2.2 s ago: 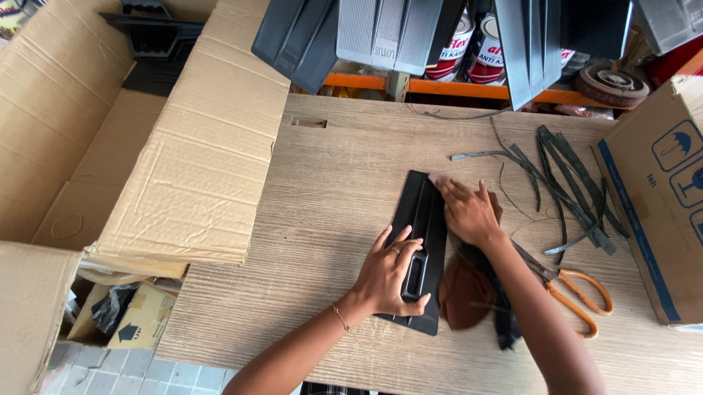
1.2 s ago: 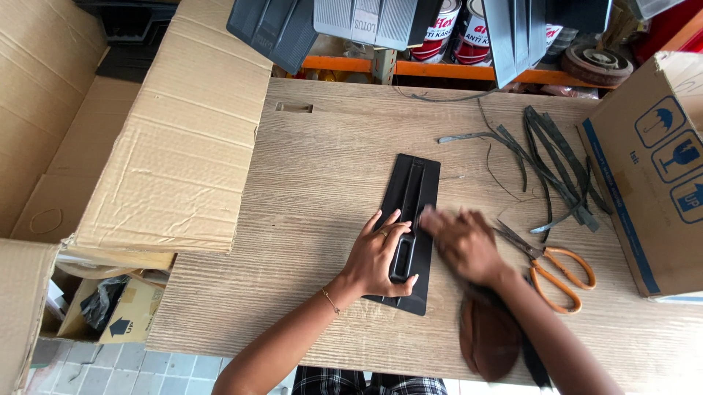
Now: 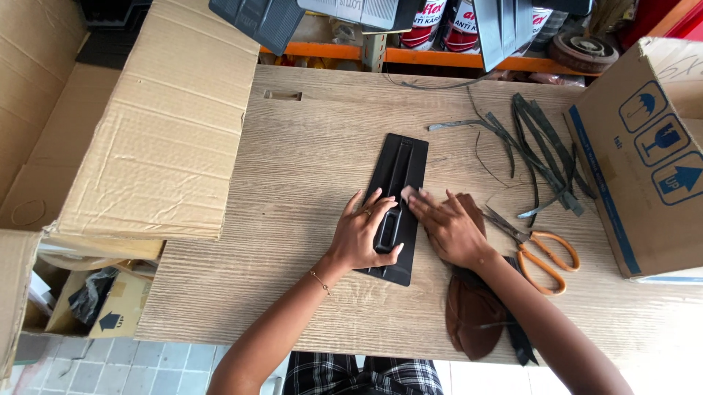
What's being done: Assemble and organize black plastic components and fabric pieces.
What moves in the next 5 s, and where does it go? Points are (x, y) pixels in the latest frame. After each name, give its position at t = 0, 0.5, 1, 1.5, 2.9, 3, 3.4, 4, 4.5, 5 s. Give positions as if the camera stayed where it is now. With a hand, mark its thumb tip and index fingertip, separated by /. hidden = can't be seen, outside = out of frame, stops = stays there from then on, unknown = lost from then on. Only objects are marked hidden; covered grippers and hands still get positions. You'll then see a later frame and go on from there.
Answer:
brown and black cloth: (475, 287) (475, 296) (490, 307) (452, 239) (444, 229) (440, 223) (436, 220) (440, 227) (439, 227) (485, 278)
left hand: (402, 249)/(391, 203) (401, 245)/(391, 198) (402, 245)/(391, 197) (402, 248)/(391, 200) (404, 247)/(392, 199) (404, 248)/(392, 199) (404, 248)/(391, 201) (405, 245)/(392, 199) (398, 245)/(389, 195) (342, 206)/(358, 185)
right hand: (431, 226)/(413, 201) (411, 245)/(398, 223) (424, 264)/(402, 250) (421, 181)/(413, 156) (402, 169)/(402, 156) (404, 158)/(403, 144) (401, 152)/(407, 148) (398, 164)/(402, 156) (404, 166)/(398, 145) (437, 207)/(433, 190)

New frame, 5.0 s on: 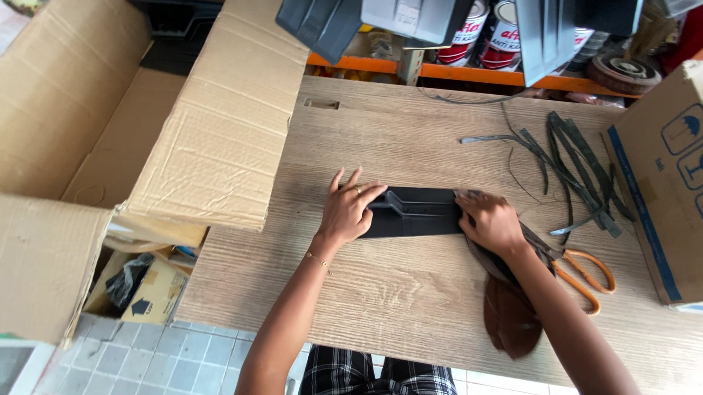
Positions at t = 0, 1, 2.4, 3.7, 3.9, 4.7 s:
black plastic trowel with handle: (404, 212) (404, 220) (397, 225) stops
brown and black cloth: (506, 289) (517, 311) (476, 273) (446, 231) (448, 239) (440, 230)
left hand: (367, 209)/(384, 189) (412, 177)/(381, 145) (415, 185)/(398, 147) stops
right hand: (460, 216)/(457, 199) (437, 257)/(421, 227) (418, 219)/(406, 197) (412, 175)/(409, 151) (410, 185)/(405, 165) (407, 174)/(403, 156)

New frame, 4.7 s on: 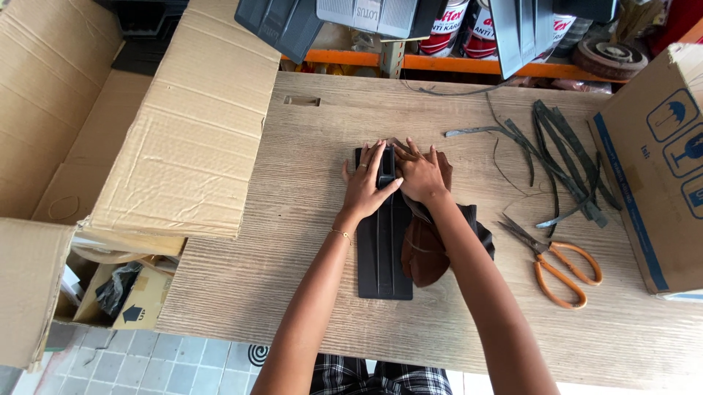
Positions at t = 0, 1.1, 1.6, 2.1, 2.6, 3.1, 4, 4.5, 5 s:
brown and black cloth: (432, 227) (428, 226) (456, 262) (446, 239) (459, 259) (502, 317) (478, 283) (475, 284) (487, 299)
right hand: (396, 170)/(393, 152) (401, 168)/(408, 144) (412, 200)/(411, 174) (402, 183)/(397, 159) (404, 204)/(400, 183) (409, 283)/(397, 247) (412, 237)/(400, 228) (406, 227)/(398, 220) (403, 261)/(402, 250)

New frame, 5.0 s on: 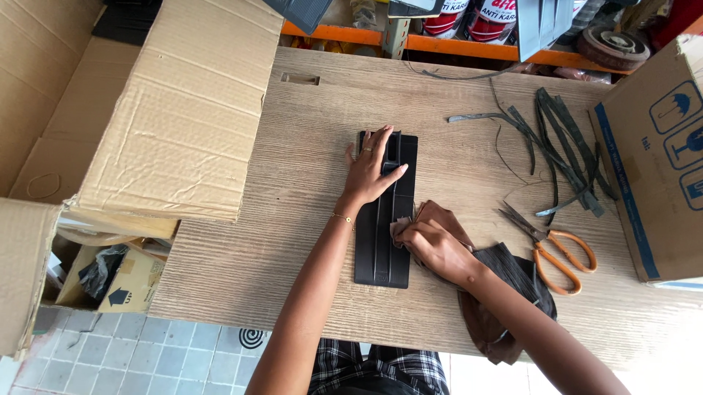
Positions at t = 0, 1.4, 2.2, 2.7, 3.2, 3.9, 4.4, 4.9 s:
brown and black cloth: (490, 285) (471, 283) (503, 313) (490, 287) (506, 299) (506, 303) (478, 298) (487, 311)
right hand: (406, 247)/(405, 237) (406, 227)/(405, 221) (409, 286)/(407, 281) (421, 231)/(409, 225) (417, 283)/(408, 279) (421, 289)/(411, 284) (413, 246)/(400, 221) (414, 295)/(394, 276)

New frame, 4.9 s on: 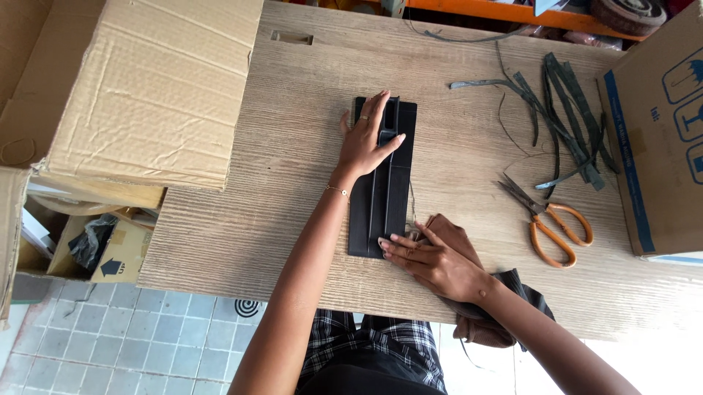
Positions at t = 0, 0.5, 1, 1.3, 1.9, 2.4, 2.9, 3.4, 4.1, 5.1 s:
brown and black cloth: (481, 292) (452, 268) (439, 256) (445, 260) (458, 278) (453, 278) (458, 278) (451, 268) (438, 251) (436, 251)
right hand: (406, 276)/(387, 256) (414, 190)/(393, 183) (396, 193)/(383, 171) (395, 210)/(381, 186) (402, 230)/(375, 218) (396, 239)/(375, 217) (397, 234)/(372, 217) (393, 213)/(377, 205) (383, 184)/(379, 166) (381, 190)/(377, 166)

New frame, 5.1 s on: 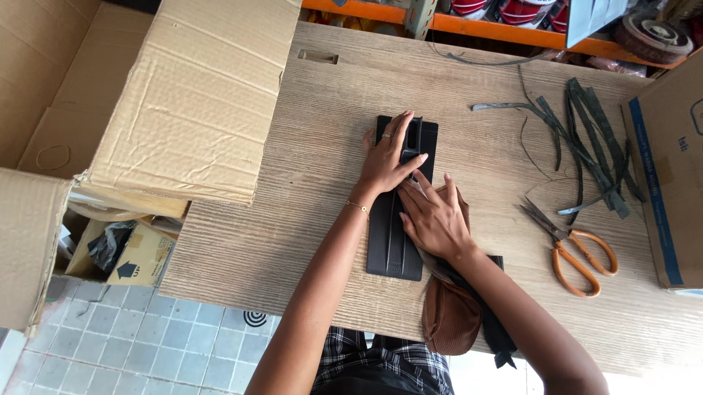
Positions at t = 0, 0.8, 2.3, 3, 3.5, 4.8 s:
brown and black cloth: (459, 280) (482, 312) (457, 254) (459, 231) (491, 310) (489, 308)
right hand: (402, 213)/(399, 189) (422, 272)/(406, 235) (411, 193)/(415, 163) (436, 167)/(443, 135) (428, 265)/(416, 230) (431, 253)/(417, 222)

